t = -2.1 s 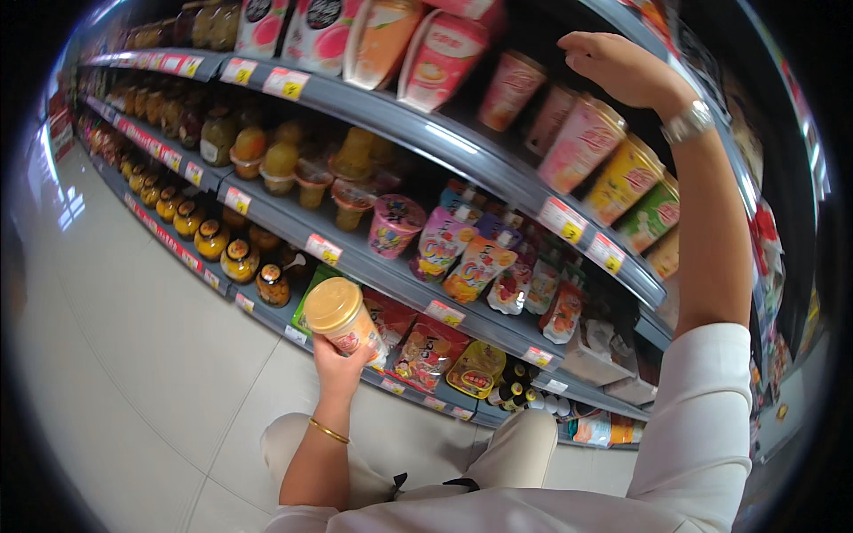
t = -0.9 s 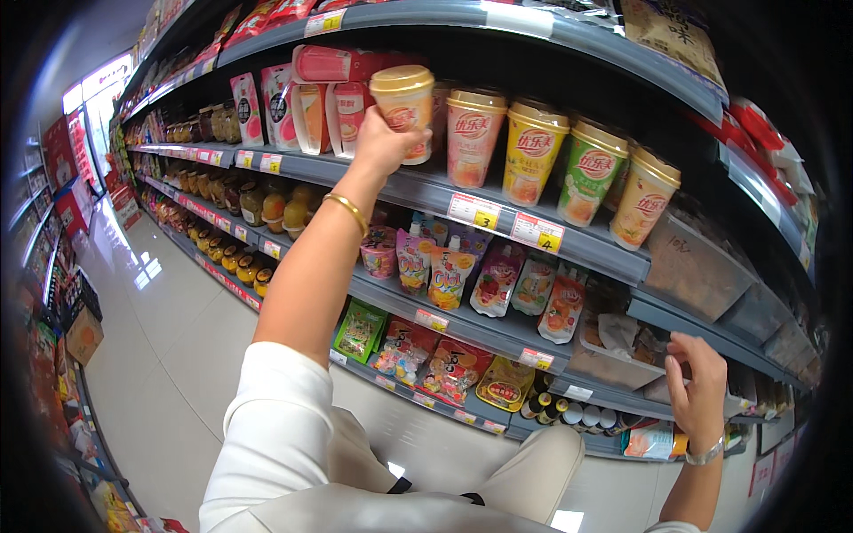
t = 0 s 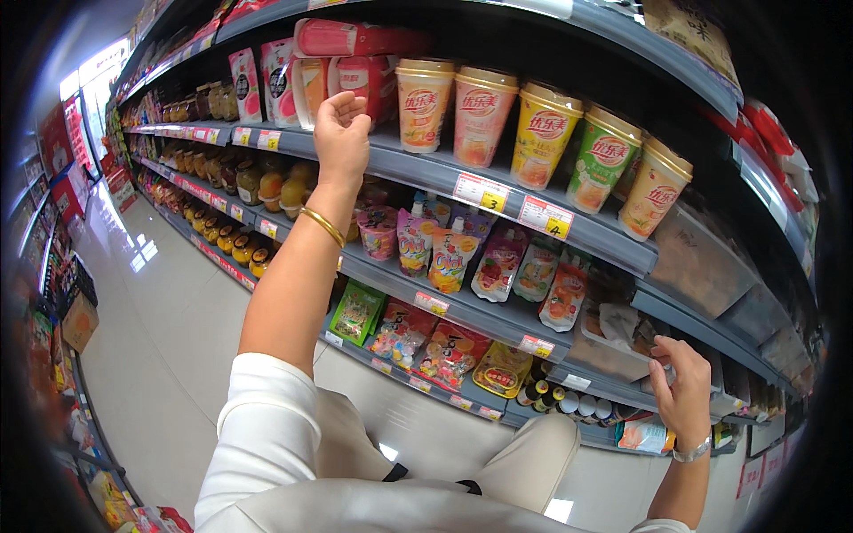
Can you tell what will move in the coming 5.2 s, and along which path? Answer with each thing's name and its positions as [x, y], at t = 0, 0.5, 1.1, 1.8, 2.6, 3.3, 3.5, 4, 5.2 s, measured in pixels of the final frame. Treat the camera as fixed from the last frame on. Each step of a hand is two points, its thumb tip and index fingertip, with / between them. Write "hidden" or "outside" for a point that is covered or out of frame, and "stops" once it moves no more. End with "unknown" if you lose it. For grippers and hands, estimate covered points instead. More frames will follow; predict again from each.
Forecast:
pink milk tea cup with gold lid: [481, 117] [481, 117] [481, 117] [481, 117] [485, 121] [394, 126] [346, 249] [322, 320] [348, 332]
green milk tea cup with gold lid: [602, 161] [602, 161] [602, 161] [602, 161] [604, 156] [546, 121] [477, 103] [483, 116] [481, 119]
green milk tea cup with gold lid: hidden hidden hidden hidden hidden hidden [602, 128] [602, 128] [588, 153]
left hand: [367, 113]/[354, 95] [321, 122]/[313, 112] [333, 130]/[324, 116] [394, 134]/[380, 116] [495, 109]/[480, 68] [398, 117]/[342, 81] [342, 247]/[295, 204] [316, 320]/[283, 287] [345, 333]/[312, 298]
right hand: [656, 366]/[659, 343] [660, 381]/[668, 360] [673, 322]/[681, 291] [605, 151]/[621, 111] [608, 138]/[627, 94] [545, 115]/[576, 53] [468, 86]/[502, 47] [471, 88]/[502, 80] [606, 132]/[602, 114]

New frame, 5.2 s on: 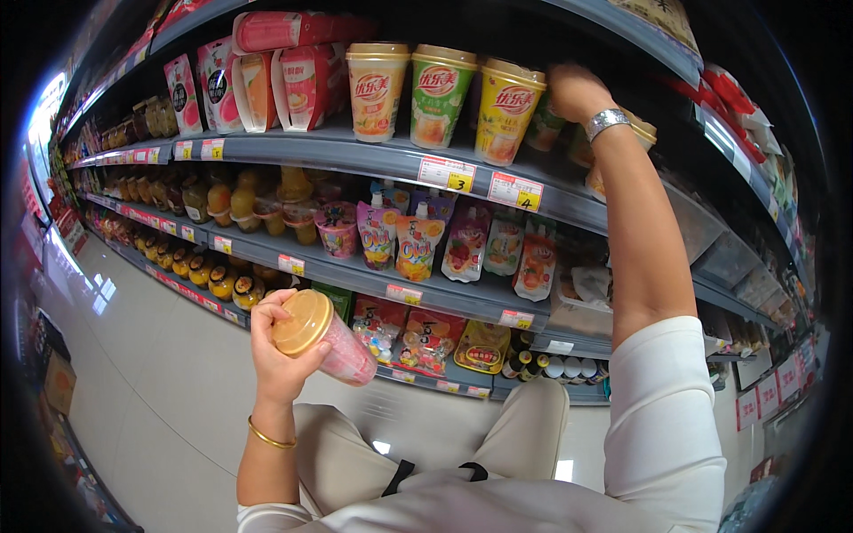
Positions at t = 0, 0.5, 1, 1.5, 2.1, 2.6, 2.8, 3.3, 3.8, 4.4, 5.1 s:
pink milk tea cup with gold lid: [329, 341] [327, 345] [335, 328] [341, 329] [346, 332] [399, 374] [431, 370] [471, 440] [459, 431] stops
green milk tea cup with gold lid: [546, 124] [548, 119] [556, 125] [561, 128] [563, 133] [543, 244] [446, 437] [436, 484] [425, 475] stops
orange milk tea cup with gold lid: [626, 149] [626, 149] [626, 149] [626, 149] [626, 149] [626, 149] [626, 149] [626, 149] [580, 117] [547, 114] [552, 115]
left hand: [328, 344]/[285, 312] [324, 348]/[282, 318] [330, 313]/[290, 291] [334, 308]/[299, 290] [339, 312]/[301, 290] [403, 365]/[387, 273] [443, 387]/[439, 341] [476, 461]/[490, 426] [466, 452]/[476, 416] stops
right hand: [562, 101]/[556, 85] [545, 101]/[553, 78] [561, 93]/[561, 50] [571, 98]/[573, 51] [559, 97]/[574, 61] [558, 266]/[553, 170] [468, 467]/[434, 428] [619, 151]/[655, 117] [579, 94]/[609, 78] [542, 82]/[569, 60] [557, 85]/[574, 60]

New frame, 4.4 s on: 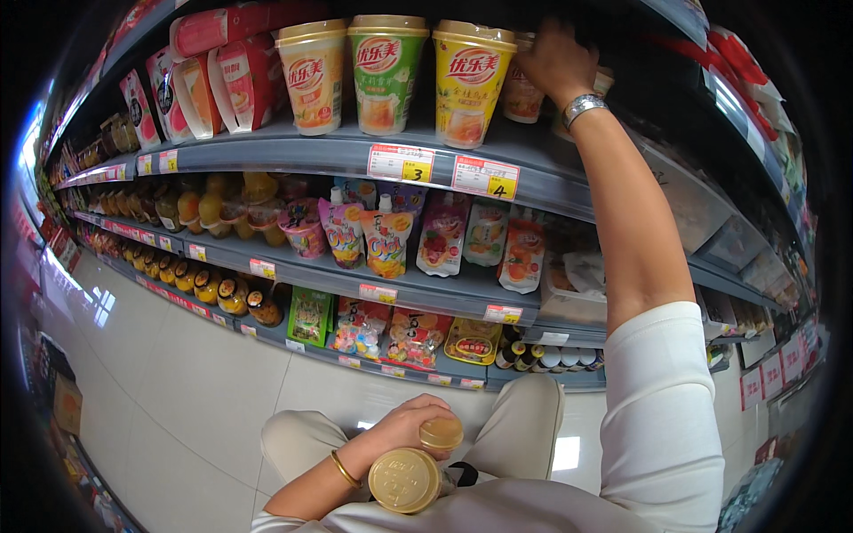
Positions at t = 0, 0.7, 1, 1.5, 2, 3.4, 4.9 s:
pink milk tea cup with gold lid: [441, 434] [444, 435] [444, 439] [430, 434] [414, 429] [611, 212] [606, 124]
green milk tea cup with gold lid: [405, 481] [409, 483] [413, 485] [451, 471] [570, 94] [546, 99] [546, 99]
left hand: [447, 455]/[455, 420] [449, 458]/[457, 422] [452, 458]/[462, 429] [451, 437]/[459, 410] [429, 432]/[424, 391] [592, 312]/[512, 154] [472, 319]/[437, 236]
right hand: [518, 49]/[548, 23] [534, 50]/[552, 20] [464, 468]/[423, 419] [476, 500]/[415, 469] [586, 62]/[583, 27] [601, 216]/[635, 118] [616, 104]/[613, 69]

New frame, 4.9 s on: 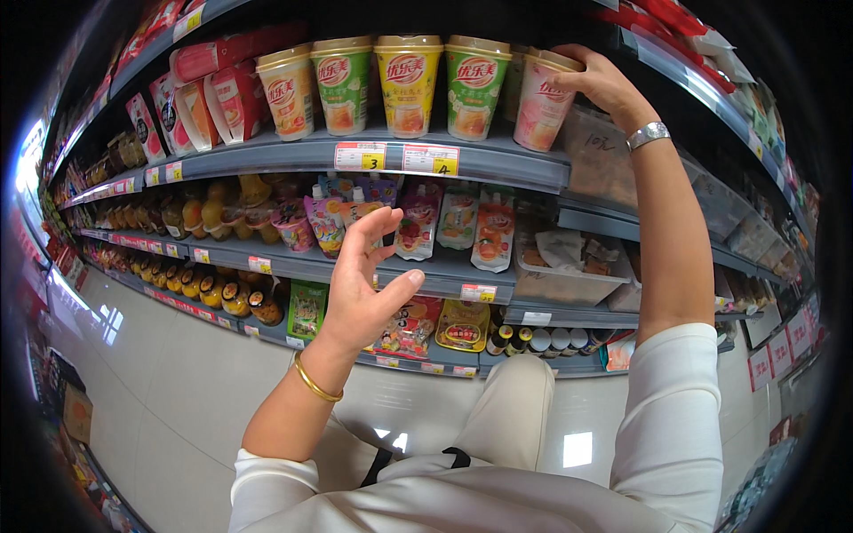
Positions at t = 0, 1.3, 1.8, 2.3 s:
left hand: [418, 275]/[387, 209] [439, 171]/[420, 123] [324, 136]/[280, 115] [335, 247]/[313, 222]
right hand: [552, 82]/[554, 52] [474, 70]/[493, 29] [508, 46]/[541, 29] [424, 348]/[428, 302]

